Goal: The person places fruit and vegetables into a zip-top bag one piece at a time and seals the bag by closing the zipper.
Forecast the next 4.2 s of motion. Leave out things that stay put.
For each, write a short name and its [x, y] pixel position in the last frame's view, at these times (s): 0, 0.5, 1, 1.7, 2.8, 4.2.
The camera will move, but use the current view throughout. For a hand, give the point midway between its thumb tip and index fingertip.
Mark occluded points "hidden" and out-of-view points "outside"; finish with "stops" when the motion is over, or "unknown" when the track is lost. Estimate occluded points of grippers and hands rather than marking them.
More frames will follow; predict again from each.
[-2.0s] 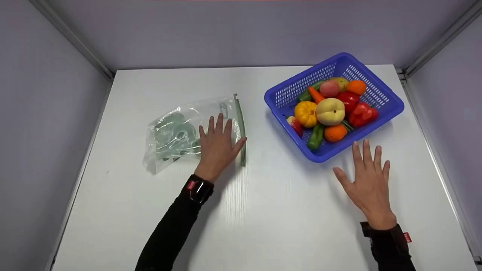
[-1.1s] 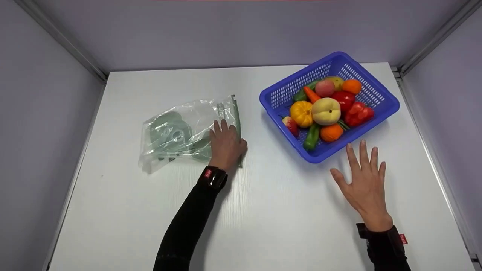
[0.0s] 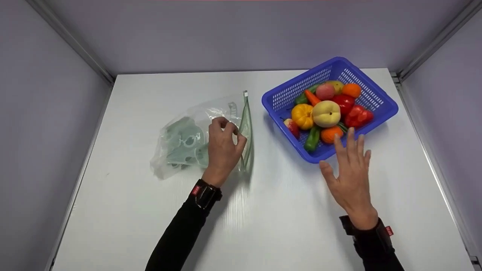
clear zip-top bag: [203, 139] [220, 133] [224, 129] [221, 141] [235, 142] [233, 146]
right hand: [328, 149] [282, 134] [267, 128] [261, 141] [284, 138] [317, 107]

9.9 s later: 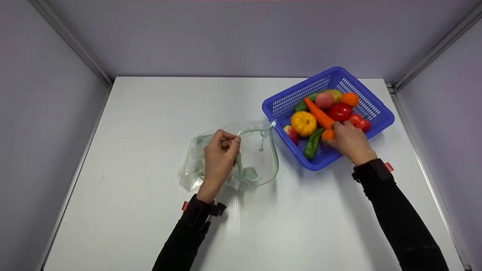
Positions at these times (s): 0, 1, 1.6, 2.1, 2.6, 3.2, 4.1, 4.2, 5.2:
orange tangerine: [331, 137] [316, 138] [273, 156] [256, 161] [254, 159] [243, 162] stops
right hand: [328, 135] [316, 139] [273, 159] [254, 164] [251, 161] [255, 167] [337, 122] [341, 120] [348, 118]

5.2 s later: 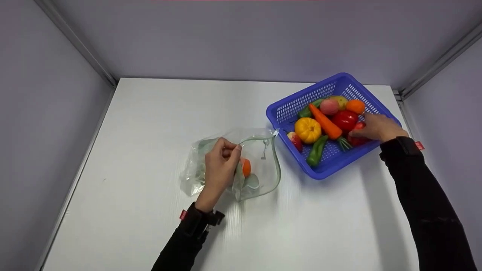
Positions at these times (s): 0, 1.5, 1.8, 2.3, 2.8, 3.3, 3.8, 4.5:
red bell pepper: [360, 135] [364, 123] [354, 125] [324, 138] [284, 160] [261, 175] [256, 174] [253, 175]
right hand: [353, 126] [357, 119] [347, 120] [317, 132] [280, 157] [258, 174] [252, 174] [252, 177]

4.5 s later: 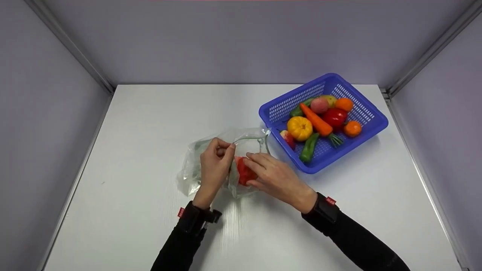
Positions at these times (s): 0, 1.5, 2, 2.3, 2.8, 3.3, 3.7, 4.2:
right hand: [246, 173] [294, 127] [292, 127] [294, 126] [295, 126] [293, 127] [292, 129] [295, 119]

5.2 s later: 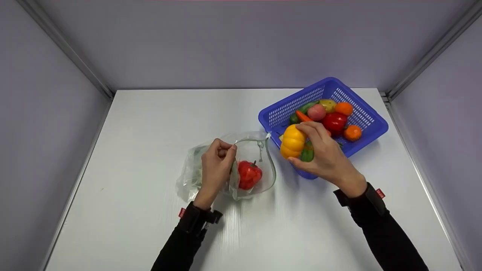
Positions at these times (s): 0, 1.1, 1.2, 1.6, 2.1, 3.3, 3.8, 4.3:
clear zip-top bag: [227, 166] [226, 168] [225, 168] [224, 167] [224, 167] [237, 149] [248, 153] [249, 154]
orange tangerine: hidden hidden hidden hidden hidden [234, 159] [253, 159] [252, 160]
red bell pepper: [249, 175] [249, 175] [249, 175] [249, 175] [249, 175] [217, 175] [244, 185] [243, 184]
small yellow pumpkin: [294, 142] [248, 161] [246, 161] [245, 155] [247, 154] [225, 149] [239, 150] [239, 150]
left hand: [234, 148] [232, 148] [231, 147] [227, 146] [227, 146] [215, 123] [221, 121] [224, 126]
right hand: [292, 144] [246, 167] [243, 167] [250, 165] [271, 170] [276, 126] [281, 120] [292, 111]

